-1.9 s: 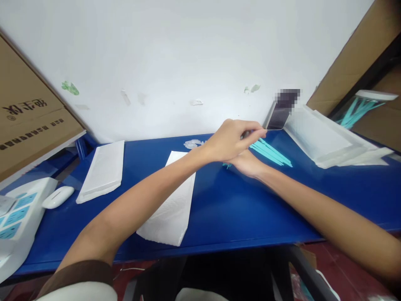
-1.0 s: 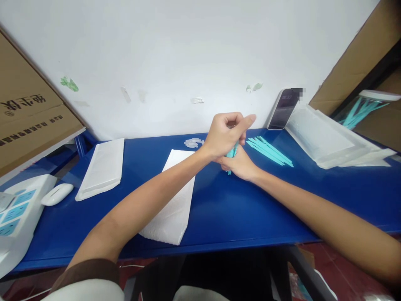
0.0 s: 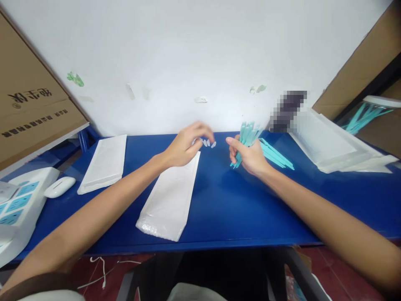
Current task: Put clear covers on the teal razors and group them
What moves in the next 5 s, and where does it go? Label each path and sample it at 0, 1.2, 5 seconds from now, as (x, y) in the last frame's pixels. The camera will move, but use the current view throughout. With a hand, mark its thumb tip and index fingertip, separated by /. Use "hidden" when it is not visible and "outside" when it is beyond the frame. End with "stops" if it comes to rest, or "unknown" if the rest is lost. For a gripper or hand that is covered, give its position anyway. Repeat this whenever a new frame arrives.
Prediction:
white packaging pouch: (171, 196) (170, 151) (389, 83)
left hand: (205, 143)/(216, 146) (183, 165)/(182, 161) (185, 153)/(189, 155)
right hand: (224, 141)/(236, 152) (225, 148)/(236, 154) outside

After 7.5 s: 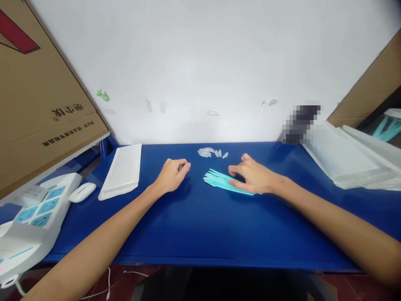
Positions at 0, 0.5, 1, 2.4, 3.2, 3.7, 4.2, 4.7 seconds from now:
pile of uncapped teal razors: (227, 182) (224, 179) (221, 183) (228, 189) stops
left hand: (190, 163)/(186, 173) (210, 187)/(208, 191) (212, 196)/(218, 189) (214, 199)/(220, 188) (211, 188)/(211, 177) (211, 187)/(210, 172) (205, 175)/(206, 166) (203, 157)/(207, 152)
right hand: (229, 180)/(238, 180) (230, 182)/(227, 175) (227, 192)/(229, 190) (230, 182)/(225, 181) (231, 187)/(224, 185) (231, 185)/(224, 182) (233, 179)/(227, 177) (234, 178)/(232, 176)

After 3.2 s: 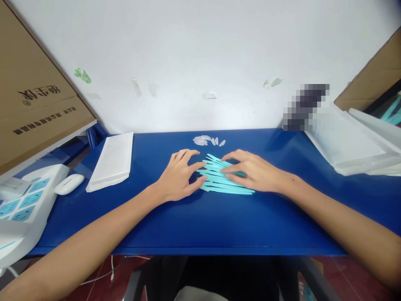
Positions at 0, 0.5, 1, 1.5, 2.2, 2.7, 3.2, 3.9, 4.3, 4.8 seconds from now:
teal razor: (216, 159) (216, 159) (216, 159) (223, 161) (228, 161) (229, 149) (232, 152) stops
clear razor cover: hidden hidden hidden (200, 142) (198, 153) (197, 156) (193, 157) (193, 159) (195, 157) (192, 160)
left hand: (206, 178)/(207, 166) (206, 177)/(206, 162) (199, 164)/(201, 156) (198, 146)/(203, 140) (197, 155)/(198, 155) (196, 157)/(201, 154) (194, 160)/(198, 160) (183, 148)/(194, 145) (195, 156)/(201, 154) (189, 158)/(198, 160)
right hand: (228, 177)/(220, 174) (227, 175)/(220, 171) (229, 168)/(223, 166) (230, 167)/(229, 165) (235, 163)/(236, 164) (239, 151)/(230, 148) (241, 153)/(234, 153) (236, 155)/(238, 155) stops

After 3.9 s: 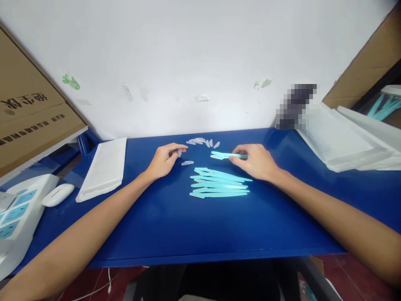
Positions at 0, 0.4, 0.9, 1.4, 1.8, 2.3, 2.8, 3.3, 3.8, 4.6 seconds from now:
teal razor: (229, 156) (229, 154) (228, 154) (227, 155) (224, 154) (216, 157) (213, 159) (210, 161) stops
clear razor cover: (187, 163) (190, 161) (186, 164) (186, 159) (190, 157) (193, 162) (195, 161) (196, 161) (199, 163) hidden
left hand: (177, 152)/(188, 149) (189, 160)/(196, 157) (183, 161)/(193, 163) (181, 158)/(191, 157) (190, 158)/(193, 158) (194, 163)/(188, 165) (188, 162)/(193, 161) (192, 163)/(196, 161) (197, 163)/(198, 162) (201, 159)/(190, 169)
right hand: (230, 157)/(233, 157) (233, 156)/(232, 158) (233, 157)/(232, 159) (232, 157)/(231, 159) (230, 156)/(227, 158) (230, 160)/(217, 154) (229, 161)/(216, 159) (227, 163)/(214, 160) (227, 164)/(213, 161) (218, 163)/(208, 161)

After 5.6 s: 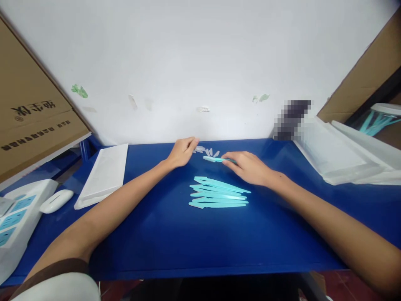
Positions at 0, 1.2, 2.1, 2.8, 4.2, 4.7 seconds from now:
teal razor: (218, 160) (225, 169) stops
teal razor: (216, 182) (226, 178) (209, 179) (208, 177) (219, 176) (221, 168)
clear razor cover: (208, 158) (221, 169) stops
left hand: (198, 140)/(192, 152) (192, 144)/(186, 154) (194, 147)/(194, 146) (188, 149)/(191, 147) stops
right hand: (224, 162)/(220, 164) (238, 180)/(244, 186) (220, 182)/(224, 187) (216, 180)/(214, 181) (229, 182)/(232, 188) (233, 170)/(236, 176)

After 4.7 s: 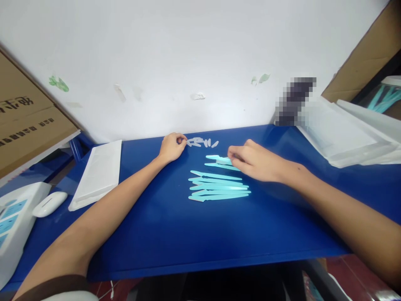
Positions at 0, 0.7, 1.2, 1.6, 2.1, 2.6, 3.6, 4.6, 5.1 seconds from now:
clear razor cover: (187, 142) (195, 149) (197, 150) (198, 151) (196, 151) (195, 154) (191, 169) (203, 156) (201, 156)
left hand: (184, 142)/(187, 142) (194, 148)/(196, 150) (197, 150)/(198, 151) (198, 152)/(198, 153) (195, 152)/(198, 153) (194, 155)/(197, 156) (186, 172)/(191, 162) (204, 158)/(206, 156) (201, 150)/(203, 153)
right hand: (233, 159)/(236, 165) (229, 158)/(232, 161) (230, 163)/(235, 168) (231, 165)/(235, 169) (229, 168)/(229, 169) (230, 165)/(232, 166) (227, 168)/(229, 170) (234, 160)/(228, 159) (232, 156)/(227, 157)

